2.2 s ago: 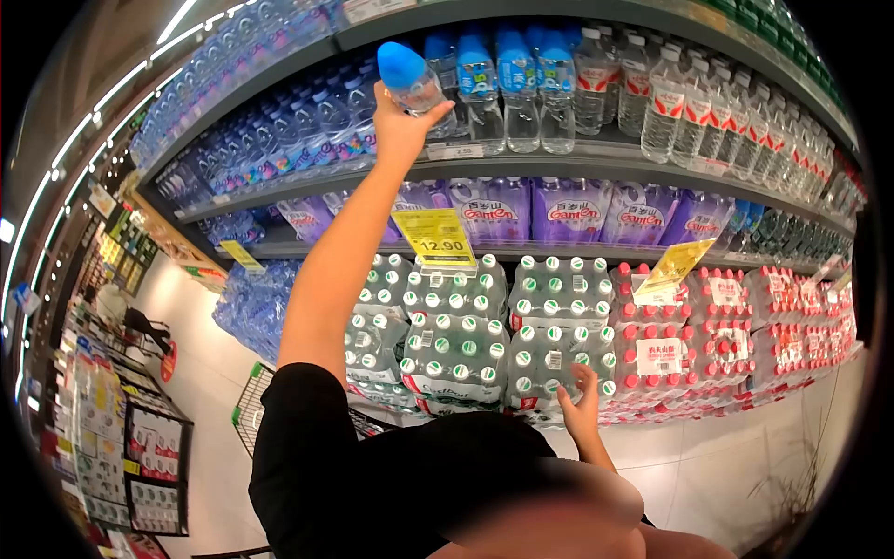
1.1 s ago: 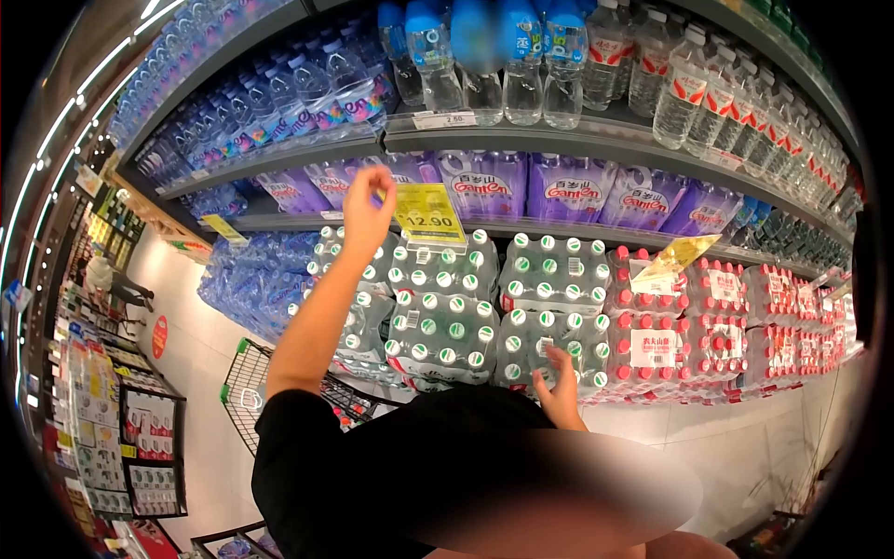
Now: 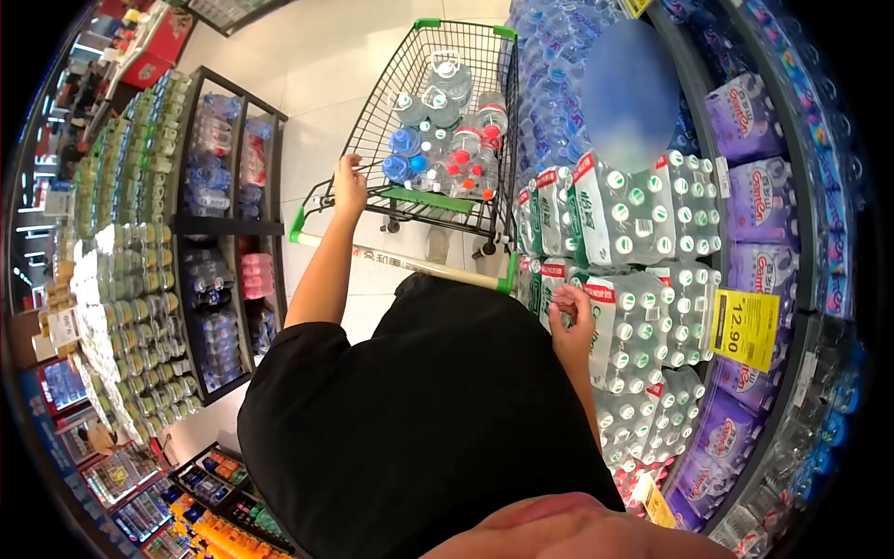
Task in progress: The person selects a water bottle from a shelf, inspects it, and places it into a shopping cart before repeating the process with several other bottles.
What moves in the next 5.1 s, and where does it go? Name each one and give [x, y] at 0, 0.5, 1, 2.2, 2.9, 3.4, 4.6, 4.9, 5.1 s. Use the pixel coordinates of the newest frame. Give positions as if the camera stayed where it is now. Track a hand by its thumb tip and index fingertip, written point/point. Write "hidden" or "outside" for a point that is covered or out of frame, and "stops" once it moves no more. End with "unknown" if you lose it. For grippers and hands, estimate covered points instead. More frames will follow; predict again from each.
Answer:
clear water bottle with blue dome cap: [418, 166] [418, 166] [418, 166] [412, 160] [500, 233] [492, 285] [273, 270] [286, 242] [292, 236]
left hand: [356, 176]/[358, 160] [414, 187]/[411, 188] [424, 176]/[411, 174] [417, 164]/[408, 151] [492, 235]/[483, 209] [470, 271]/[477, 248] [224, 226]/[236, 218] [251, 189]/[281, 180] [267, 201]/[316, 189]
right hand: [553, 307]/[564, 288] [496, 279]/[507, 265] [478, 307]/[492, 297] [483, 298]/[492, 286] [546, 312]/[570, 282] [551, 315]/[541, 287] [363, 320]/[334, 290] [342, 319]/[336, 276] [321, 308]/[331, 265]

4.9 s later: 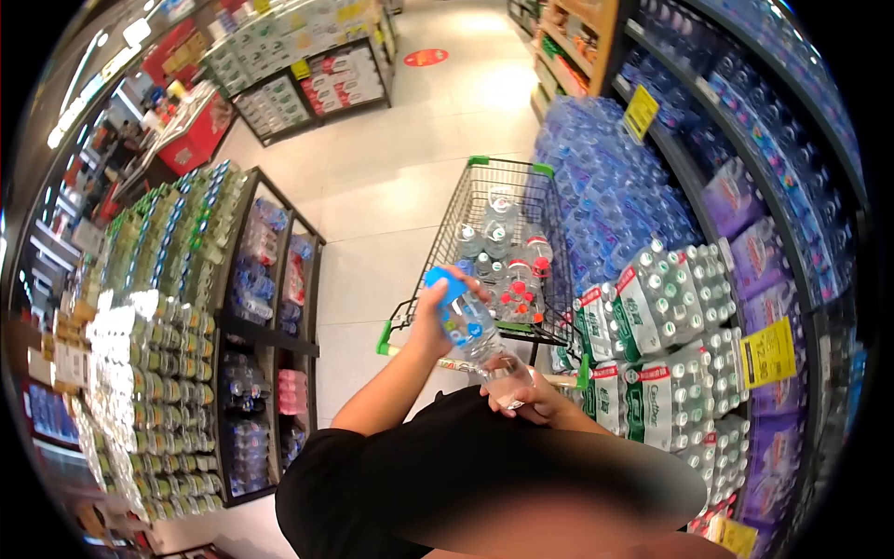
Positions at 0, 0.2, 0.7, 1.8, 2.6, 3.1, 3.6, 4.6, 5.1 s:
clear water bottle with blue dome cap: [474, 331] [463, 330] [431, 330] [545, 313] [714, 377] [727, 392] [730, 390] [735, 383] [738, 388]
left hand: [441, 282]/[462, 280] [437, 298]/[474, 294] [397, 287]/[432, 286] [527, 267]/[543, 279] [725, 328]/[728, 353] [735, 347]/[738, 367] [733, 345]/[740, 363] [741, 340]/[743, 357] [745, 347]/[745, 362]
right hand: [518, 396]/[490, 368] [487, 393]/[479, 361] [576, 396]/[573, 410] [566, 409]/[568, 413] [731, 413]/[735, 417] [735, 423]/[740, 423] [739, 412]/[739, 412] [744, 411]/[746, 406] [743, 414]/[748, 408]

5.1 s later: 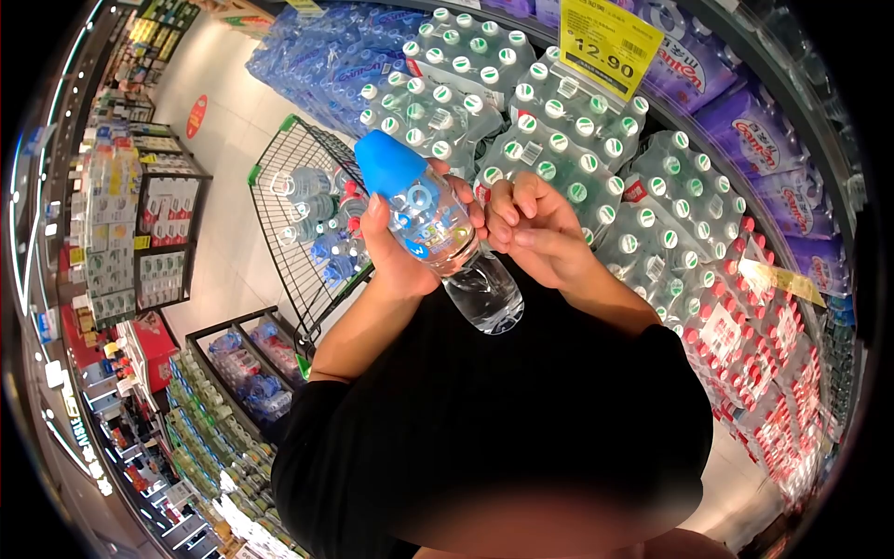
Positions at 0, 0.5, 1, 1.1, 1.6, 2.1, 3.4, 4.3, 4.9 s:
clear water bottle with blue dome cap: [439, 233] [482, 163] [582, 121] [626, 37] hidden hidden hidden hidden hidden
left hand: [355, 197]/[444, 164] [432, 104]/[483, 97] [617, 136]/[605, 98] [663, 65]/[637, 19] unknown
right hand: [520, 240]/[534, 213] [487, 263]/[490, 194] [583, 223]/[615, 160] [618, 213]/[649, 167] [659, 264]/[674, 259] [652, 262]/[665, 259] [648, 254]/[661, 257] [628, 238]/[644, 238] [449, 240]/[455, 230]

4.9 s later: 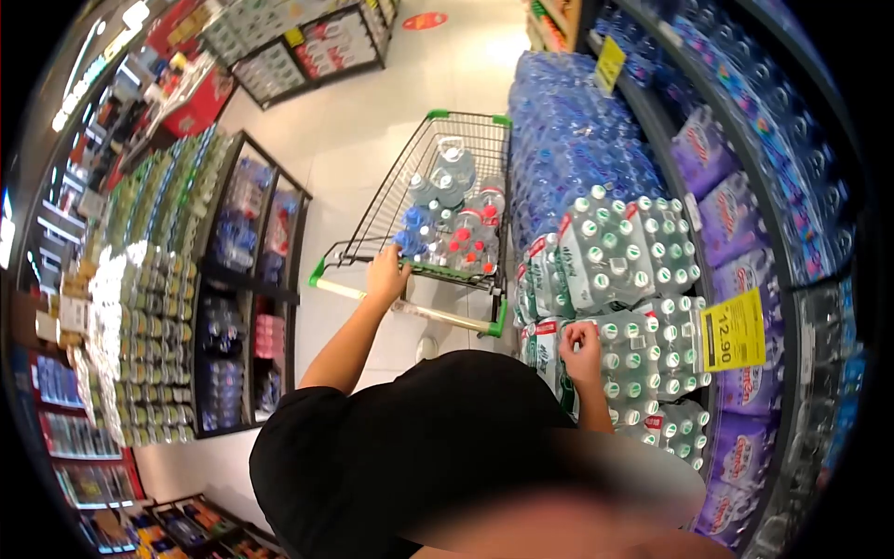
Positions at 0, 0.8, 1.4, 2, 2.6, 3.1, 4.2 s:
wire shopping cart with green trim: [436, 210] [393, 201] [415, 212] [412, 224] [408, 232] [419, 259] [434, 309]
left hand: [408, 266]/[399, 252] [385, 288]/[375, 295] [386, 307]/[378, 311] [389, 311]/[379, 308] [392, 317]/[378, 307] [398, 348]/[381, 333] [409, 417]/[393, 402]
right hand: [561, 339]/[574, 338] [483, 305]/[479, 296] [475, 366]/[487, 354] [455, 414]/[459, 414] [476, 438]/[484, 431] [496, 487]/[506, 485] [507, 480]/[513, 478]

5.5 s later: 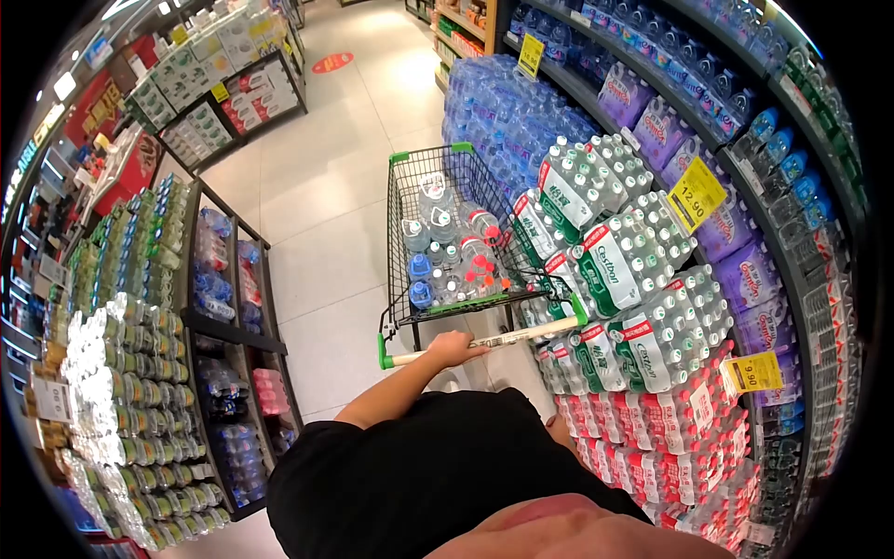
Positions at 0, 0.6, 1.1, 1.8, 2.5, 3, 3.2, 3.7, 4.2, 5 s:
wire shopping cart with green trim: [450, 240] [477, 256] [500, 274] [511, 288] [521, 307] [531, 327] [538, 328] [528, 300] [520, 298] [504, 313]
white-capped water bottle with red and white label: hidden hidden hidden hidden hidden hidden hidden hidden [497, 361] [508, 345]
left hand: [489, 351]/[465, 350] [494, 353]/[472, 348] [500, 354]/[474, 347] [502, 369]/[485, 359] [517, 406]/[499, 399] [529, 424]/[514, 424] [524, 401]/[515, 403] [507, 363]/[496, 360] [499, 356]/[497, 358] [520, 357]/[508, 354]
right hand: [541, 426]/[549, 423] [571, 436]/[578, 434] [597, 466]/[603, 464] [603, 469]/[608, 468] [597, 447]/[599, 447] [602, 451]/[606, 450] [612, 426]/[611, 426] [620, 399]/[619, 395] stops

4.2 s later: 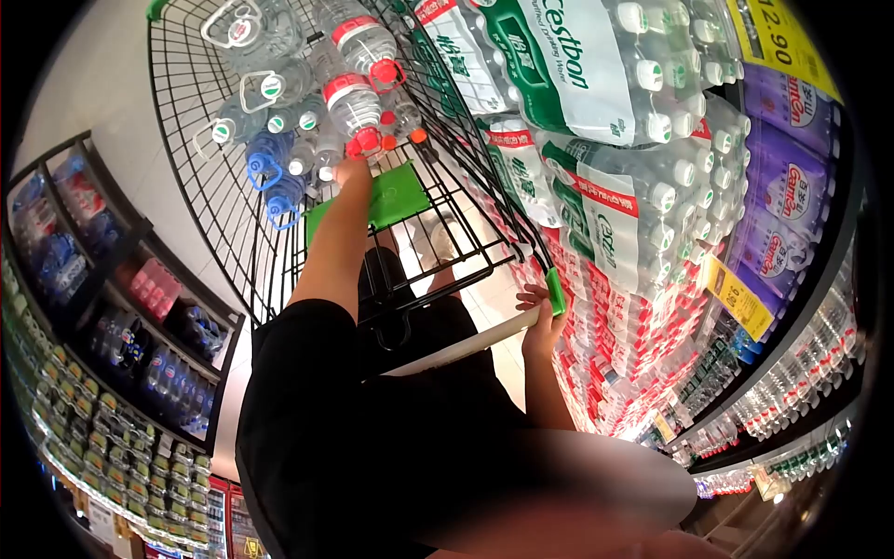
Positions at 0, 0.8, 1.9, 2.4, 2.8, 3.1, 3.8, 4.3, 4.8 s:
wire shopping cart with green trim: [328, 133] [322, 140] [294, 112] stops
white-capped water bottle with red and white label: [358, 170] [356, 169] outside [553, 554] [470, 551] outside [404, 554] [423, 549] [483, 522]
left hand: [358, 165]/[356, 166] [379, 188]/[360, 181] outside outside outside outside outside outside/[436, 555] outside/[516, 529]
right hand: [546, 298]/[551, 284] [545, 299]/[548, 285] [628, 420]/[583, 413] [580, 490]/[513, 523] [513, 516]/[438, 522] [474, 531]/[410, 528] [462, 528]/[401, 527] [479, 521]/[414, 526] [502, 474]/[460, 519]

